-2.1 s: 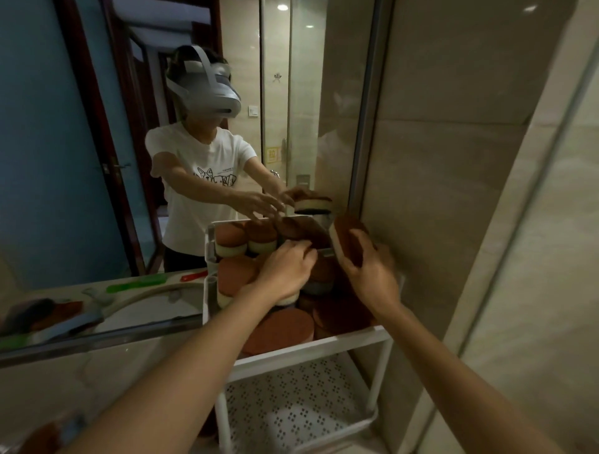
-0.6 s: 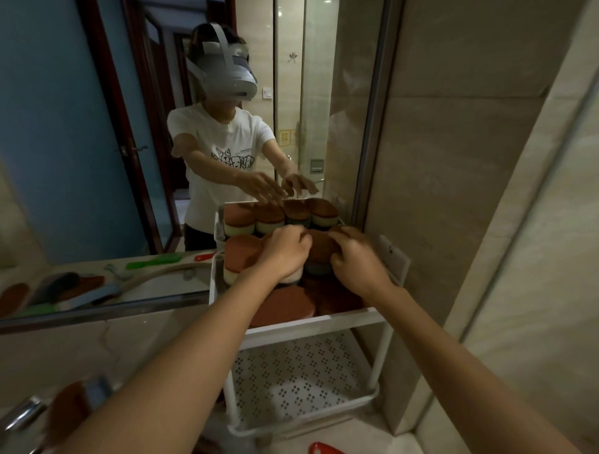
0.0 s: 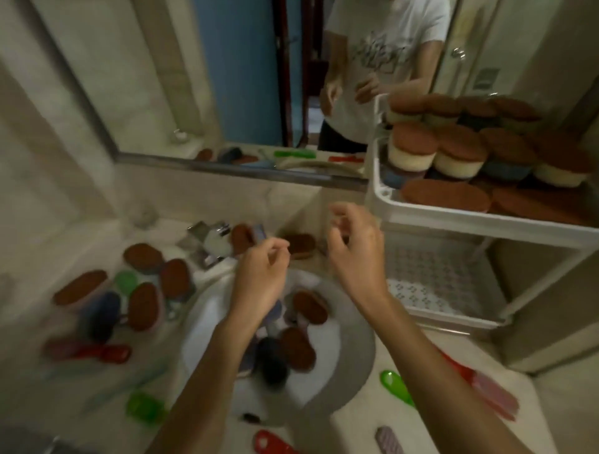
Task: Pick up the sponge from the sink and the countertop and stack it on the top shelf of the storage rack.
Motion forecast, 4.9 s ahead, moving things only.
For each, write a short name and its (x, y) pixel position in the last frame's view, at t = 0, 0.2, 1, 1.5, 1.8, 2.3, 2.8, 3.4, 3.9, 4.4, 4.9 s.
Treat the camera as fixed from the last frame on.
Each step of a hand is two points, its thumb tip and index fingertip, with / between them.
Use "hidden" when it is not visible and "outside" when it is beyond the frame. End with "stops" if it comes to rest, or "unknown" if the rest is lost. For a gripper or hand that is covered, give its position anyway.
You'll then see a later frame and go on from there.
blue oval sponge with brown top: (101, 315) (101, 315) (101, 315) (108, 316) (95, 313) (88, 283) (183, 201) (424, 156) (451, 168) (457, 170) (463, 185)
pink oval sponge with brown top: (145, 306) (145, 306) (127, 308) (130, 306) (128, 305) (112, 277) (212, 188) (515, 141) (533, 186) (524, 191) (530, 194)
left hand: (285, 246)/(295, 244) (222, 290)/(231, 287) (80, 318)/(69, 335) (105, 313)/(90, 315) (93, 308)/(75, 310) (78, 285)/(66, 275) (171, 216)/(159, 180) (424, 174)/(424, 109) (454, 180)/(456, 121) (462, 182)/(463, 130) (461, 188)/(481, 149)
right hand: (333, 227)/(326, 207) (254, 274)/(248, 259) (119, 323)/(144, 297) (118, 324)/(146, 291) (112, 327)/(144, 287) (89, 287)/(136, 260) (191, 200)/(228, 166) (490, 168)/(533, 103) (514, 198)/(528, 151) (525, 198)/(522, 158) (549, 199)/(526, 159)

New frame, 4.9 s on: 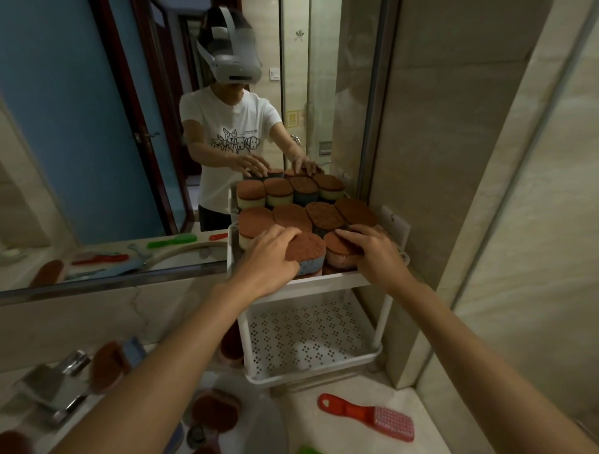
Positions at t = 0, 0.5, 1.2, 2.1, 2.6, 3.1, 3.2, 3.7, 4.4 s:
blue oval sponge with brown top: (302, 253) (301, 252) (290, 254) stops
pink oval sponge with brown top: (346, 249) (356, 246) stops
pink oval sponge with brown top: outside outside outside outside outside outside outside outside (217, 213)
blue oval sponge with brown top: outside outside outside outside outside outside outside outside (299, 200)
left hand: (296, 260)/(302, 225) (292, 261)/(306, 228) (269, 246)/(274, 221) outside outside outside outside outside (212, 189)/(174, 176)
right hand: (359, 249)/(337, 224) (364, 275)/(333, 244) (320, 268)/(305, 232) outside outside outside outside outside (300, 201)/(321, 195)

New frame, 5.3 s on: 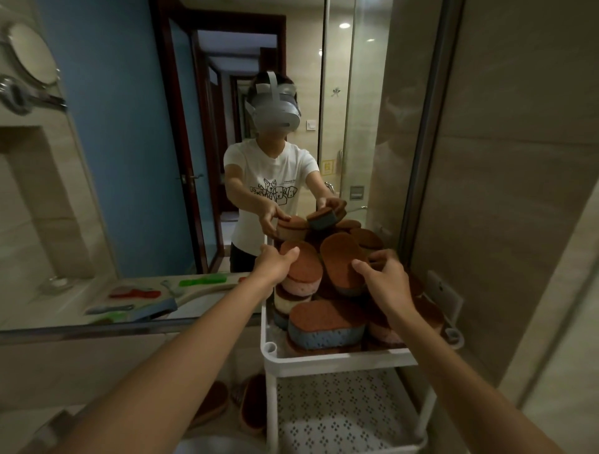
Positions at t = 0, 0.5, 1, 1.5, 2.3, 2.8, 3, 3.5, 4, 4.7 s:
blue oval sponge with brown top: (343, 263) (342, 262) (338, 258) (328, 262) (325, 265) (334, 269) stops
left hand: (297, 245)/(278, 251) (285, 245)/(278, 251) (286, 251)/(281, 259) (287, 249)/(279, 246) (295, 251)/(282, 241) (226, 301)/(243, 302) (137, 453)/(157, 448) outside outside outside
right hand: (355, 255)/(367, 254) (353, 254)/(365, 254) (349, 248)/(358, 253) (326, 257)/(326, 240) (327, 260)/(321, 253) (271, 308)/(263, 291) (187, 416)/(179, 403) outside outside outside

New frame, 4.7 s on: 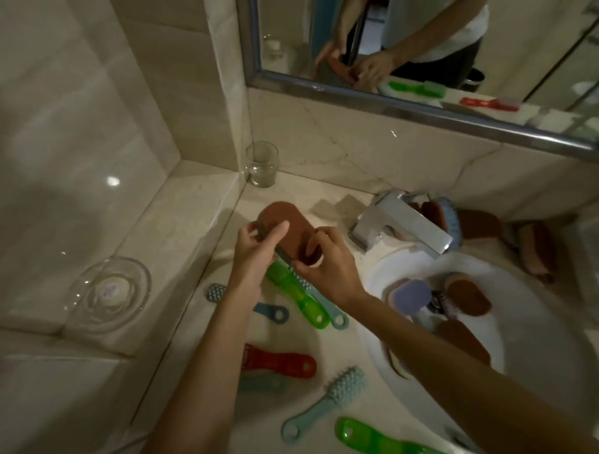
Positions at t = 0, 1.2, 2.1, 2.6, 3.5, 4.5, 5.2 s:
blue oval sponge with brown top: (287, 232) (372, 337) (595, 290) outside outside outside outside
yellow oval sponge with purple and brown faces: (399, 362) (410, 338) outside outside outside outside outside
left hand: (286, 223)/(265, 221) (391, 324)/(368, 308) outside outside outside outside outside
right hand: (292, 261)/(309, 252) (405, 358)/(423, 343) outside outside outside outside outside

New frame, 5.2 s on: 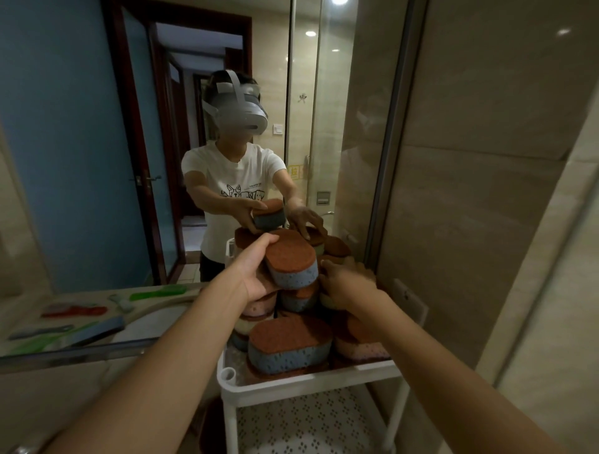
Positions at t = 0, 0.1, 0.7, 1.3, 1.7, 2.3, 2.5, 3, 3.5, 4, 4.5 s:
blue oval sponge with brown top: (291, 259) (291, 261) (357, 242) (370, 267) (363, 268) (363, 265) (365, 266) (372, 271) stops
left hand: (282, 237)/(292, 244) (286, 235)/(294, 242) (339, 211)/(337, 221) (343, 282)/(327, 261) (343, 284)/(327, 263) (334, 268)/(324, 271) (308, 248)/(314, 254) outside outside outside outside
right hand: (316, 280)/(320, 267) (315, 280)/(317, 271) (356, 259)/(375, 218) (367, 277)/(365, 253) (367, 278)/(359, 261) (359, 286)/(353, 262) (361, 277)/(355, 258) outside/(265, 437) outside outside outside

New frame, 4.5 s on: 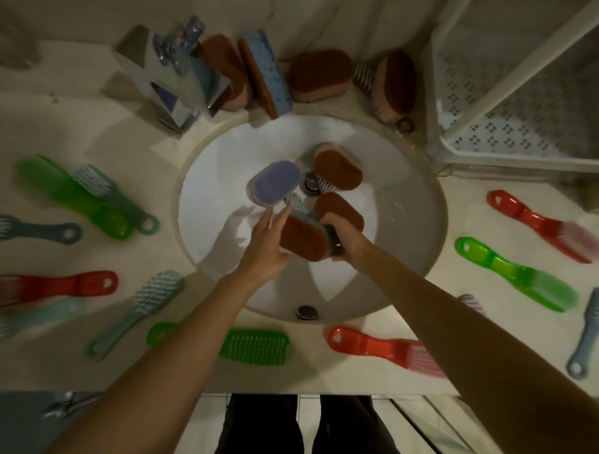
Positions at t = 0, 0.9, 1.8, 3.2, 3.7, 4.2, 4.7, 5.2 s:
blue oval sponge with dark and brown faces: (307, 237) (288, 204) hidden hidden hidden hidden hidden hidden
blue oval sponge with brown top: (341, 211) (343, 208) hidden outside outside outside outside outside
left hand: (292, 249)/(290, 203) (298, 228)/(267, 186) unknown
right hand: (319, 221)/(318, 229) (336, 233)/(358, 186) unknown

